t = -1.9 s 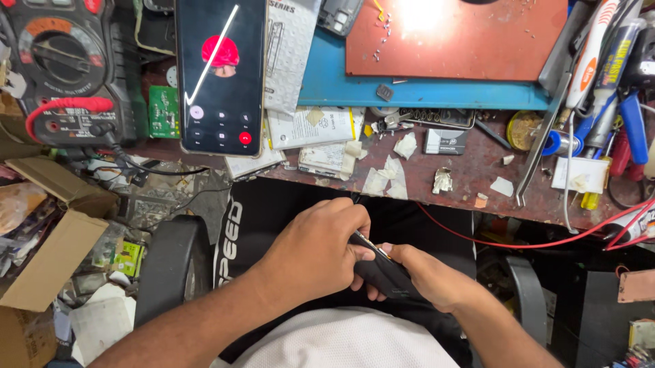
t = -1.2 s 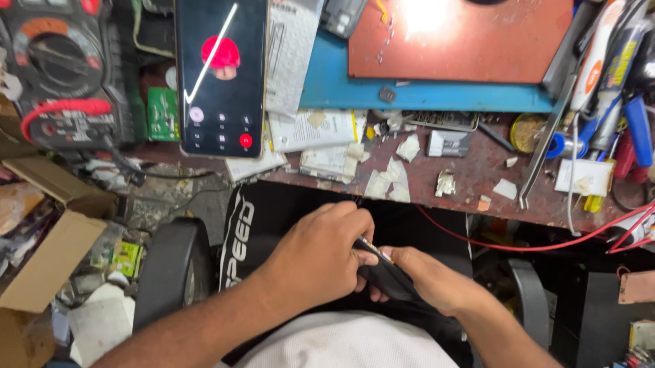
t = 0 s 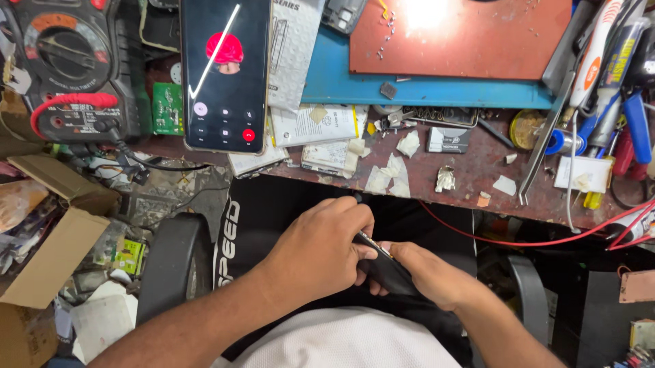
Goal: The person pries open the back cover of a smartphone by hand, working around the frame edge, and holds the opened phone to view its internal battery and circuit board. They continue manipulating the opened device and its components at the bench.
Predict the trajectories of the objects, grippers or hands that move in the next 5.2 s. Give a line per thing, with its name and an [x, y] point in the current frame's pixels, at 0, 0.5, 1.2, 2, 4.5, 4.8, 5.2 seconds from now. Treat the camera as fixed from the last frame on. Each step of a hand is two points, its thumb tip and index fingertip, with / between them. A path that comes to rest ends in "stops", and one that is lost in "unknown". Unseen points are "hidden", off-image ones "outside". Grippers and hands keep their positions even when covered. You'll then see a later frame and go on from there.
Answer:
black smartphone with exposed battery: [385, 269] [386, 265] [379, 259] [377, 211] [404, 159] stops
left hand: [372, 253]/[362, 238] [375, 253]/[362, 236] [381, 253]/[362, 214] [393, 272]/[390, 197] [384, 195]/[386, 124] stops
right hand: [388, 247]/[365, 270] [390, 244]/[366, 268] [403, 242]/[375, 273] [395, 253]/[388, 203] unknown

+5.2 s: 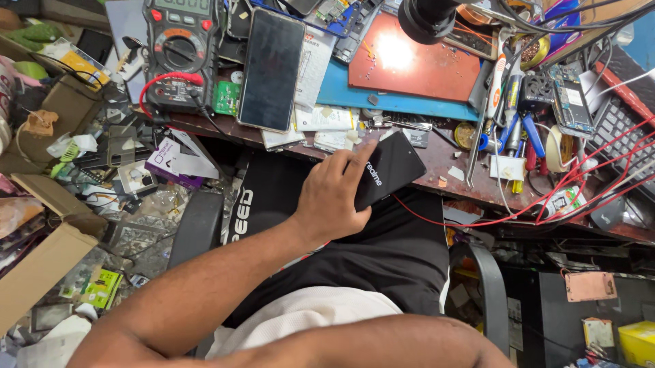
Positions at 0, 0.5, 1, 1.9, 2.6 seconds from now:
black smartphone with exposed battery: [385, 171] [384, 171] [382, 172] [382, 174] [371, 213]
left hand: [368, 206]/[372, 139] [364, 205]/[370, 141] [367, 207]/[369, 139] [367, 208]/[371, 143] [362, 238]/[386, 199]
right hand: outside outside/[137, 356] [328, 299]/[304, 290] [314, 283]/[319, 283] [397, 224]/[415, 220]

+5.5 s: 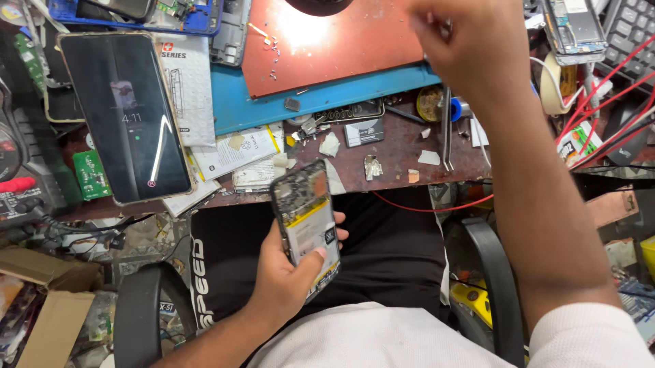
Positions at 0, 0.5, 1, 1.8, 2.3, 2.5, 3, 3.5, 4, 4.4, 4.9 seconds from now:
black smartphone with exposed battery: [308, 230] [299, 222] [315, 222] [346, 253] [345, 254] [346, 254] [351, 263] [355, 271] [352, 272] [352, 266] [358, 266]
small phone camera module: hidden hidden [412, 111] [411, 217] [400, 218] [400, 215] [375, 215] [363, 226] [361, 226] hidden hidden
left hand: [319, 251]/[322, 207] [312, 241]/[311, 198] [325, 243]/[327, 198] [341, 233]/[350, 223] [336, 227]/[347, 227] [338, 227]/[347, 226] [340, 227]/[354, 234] [344, 231]/[363, 246] [350, 231]/[364, 244] [357, 233]/[361, 242] [357, 234]/[364, 248]
right hand: [421, 19]/[421, 20] [394, 109]/[403, 95] [421, 115]/[422, 109] [419, 220]/[422, 219] [412, 218]/[402, 207] [415, 215]/[403, 202] [388, 224]/[389, 221] [379, 243]/[380, 245] [376, 237]/[374, 242] [377, 245]/[371, 241] [380, 237]/[367, 203]

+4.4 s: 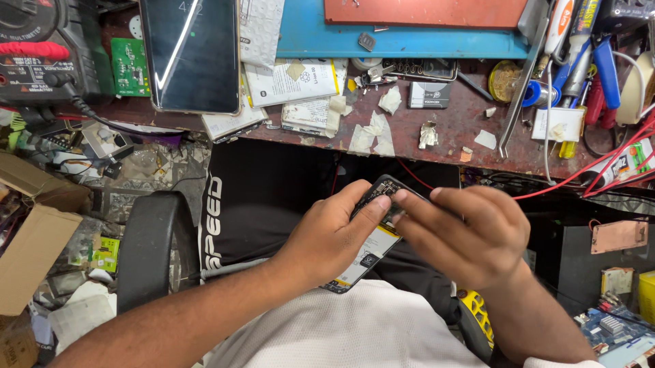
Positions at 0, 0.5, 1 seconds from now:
right hand: [406, 217]/[400, 212] [403, 212]/[396, 174] [400, 209]/[391, 188]

